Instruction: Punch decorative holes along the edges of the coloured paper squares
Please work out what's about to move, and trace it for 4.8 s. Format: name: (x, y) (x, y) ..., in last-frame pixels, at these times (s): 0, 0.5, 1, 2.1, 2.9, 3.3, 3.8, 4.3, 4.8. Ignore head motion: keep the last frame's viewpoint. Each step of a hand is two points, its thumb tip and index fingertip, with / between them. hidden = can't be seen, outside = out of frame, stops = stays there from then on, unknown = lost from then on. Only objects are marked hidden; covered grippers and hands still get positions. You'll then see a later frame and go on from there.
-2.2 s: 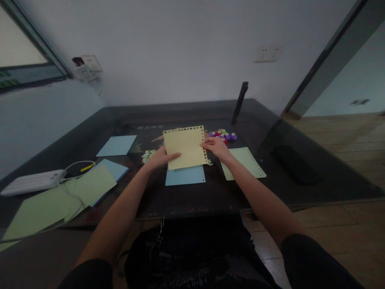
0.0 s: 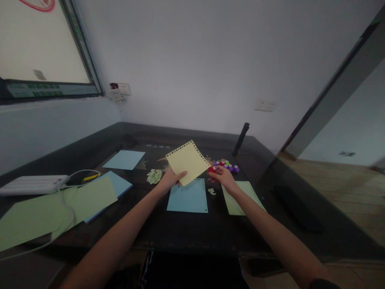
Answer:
yellow paper square with punched edges: (188, 162) (192, 166) (195, 168) (195, 169) (198, 172) stops
small red craft punch: (212, 169) (218, 179) stops
left hand: (188, 172)/(186, 174) (194, 179)/(191, 181) (195, 182)/(192, 185) (195, 184)/(195, 178) (196, 186)/(196, 178) (196, 188)/(193, 189) stops
right hand: (208, 173)/(210, 169) (218, 181)/(218, 175) (219, 179)/(218, 177) (218, 182)/(219, 178) stops

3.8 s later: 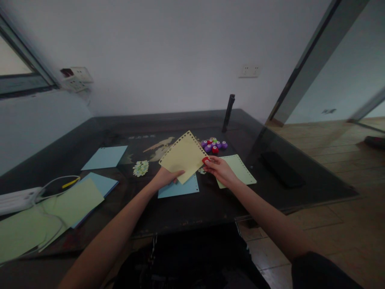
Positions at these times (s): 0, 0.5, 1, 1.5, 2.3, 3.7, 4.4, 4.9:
left hand: (185, 172)/(181, 175) (185, 172)/(182, 174) (185, 173)/(181, 176) (186, 173)/(180, 176) (186, 173)/(179, 177) (185, 171)/(180, 178) (181, 166)/(182, 163) (181, 165)/(182, 164)

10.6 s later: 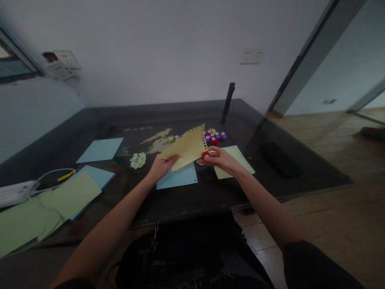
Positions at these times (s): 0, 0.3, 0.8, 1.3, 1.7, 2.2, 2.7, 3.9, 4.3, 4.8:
yellow paper square with punched edges: (186, 148) (186, 147) (186, 148) (189, 150) (189, 152) (189, 151) (186, 145) (180, 143) (179, 150) (176, 166)
small red craft punch: (206, 155) (205, 155) (207, 157) (206, 158) (206, 160) (206, 162) (205, 155) (208, 148) (209, 147) (199, 156)
left hand: (179, 156)/(179, 152) (178, 156)/(179, 152) (179, 156)/(180, 151) (178, 157)/(179, 158) (178, 157)/(179, 157) (178, 157)/(179, 158) (179, 155)/(179, 151) (182, 159)/(183, 161) (182, 192)/(189, 196) (194, 156)/(196, 151)
right hand: (204, 159)/(206, 154) (205, 159)/(206, 153) (206, 160)/(207, 155) (205, 162)/(206, 156) (205, 164)/(206, 156) (205, 166)/(204, 158) (204, 157)/(206, 153) (208, 150)/(209, 145) (209, 151)/(209, 144) (197, 162)/(198, 152)

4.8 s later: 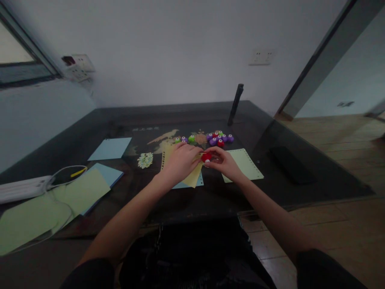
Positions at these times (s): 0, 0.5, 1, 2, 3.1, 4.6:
yellow paper square with punched edges: (183, 167) (188, 175) (187, 177) (187, 178) (189, 179) (191, 179)
small red craft punch: (206, 158) (208, 158) (209, 158) (230, 140) (231, 144) (231, 144)
left hand: (201, 158)/(203, 153) (200, 157)/(199, 159) (198, 157)/(198, 159) (198, 157)/(198, 159) (201, 159)/(202, 161) (203, 157)/(203, 157)
right hand: (205, 165)/(206, 154) (205, 164)/(207, 154) (207, 165)/(206, 155) (230, 137)/(231, 138) (206, 160)/(208, 160) (207, 160)/(208, 162)

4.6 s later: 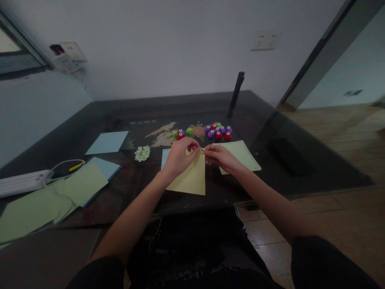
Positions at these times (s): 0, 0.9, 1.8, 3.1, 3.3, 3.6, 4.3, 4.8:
yellow paper square with punched edges: (187, 171) (185, 155) (184, 156) (186, 153) (193, 144) (211, 136) (219, 130) (210, 128)
left hand: (199, 149)/(199, 149) (200, 154)/(199, 156) (199, 153)/(198, 157) (200, 154)/(199, 157) (200, 154)/(199, 157) (201, 157)/(200, 160) (203, 156)/(202, 159) (193, 139)/(198, 143)
right hand: (202, 152)/(204, 155) (201, 150)/(202, 152) (201, 152)/(203, 153) (203, 150)/(206, 152) (209, 143)/(211, 144) (226, 131)/(226, 132) (242, 125)/(238, 127) (237, 128)/(235, 130)

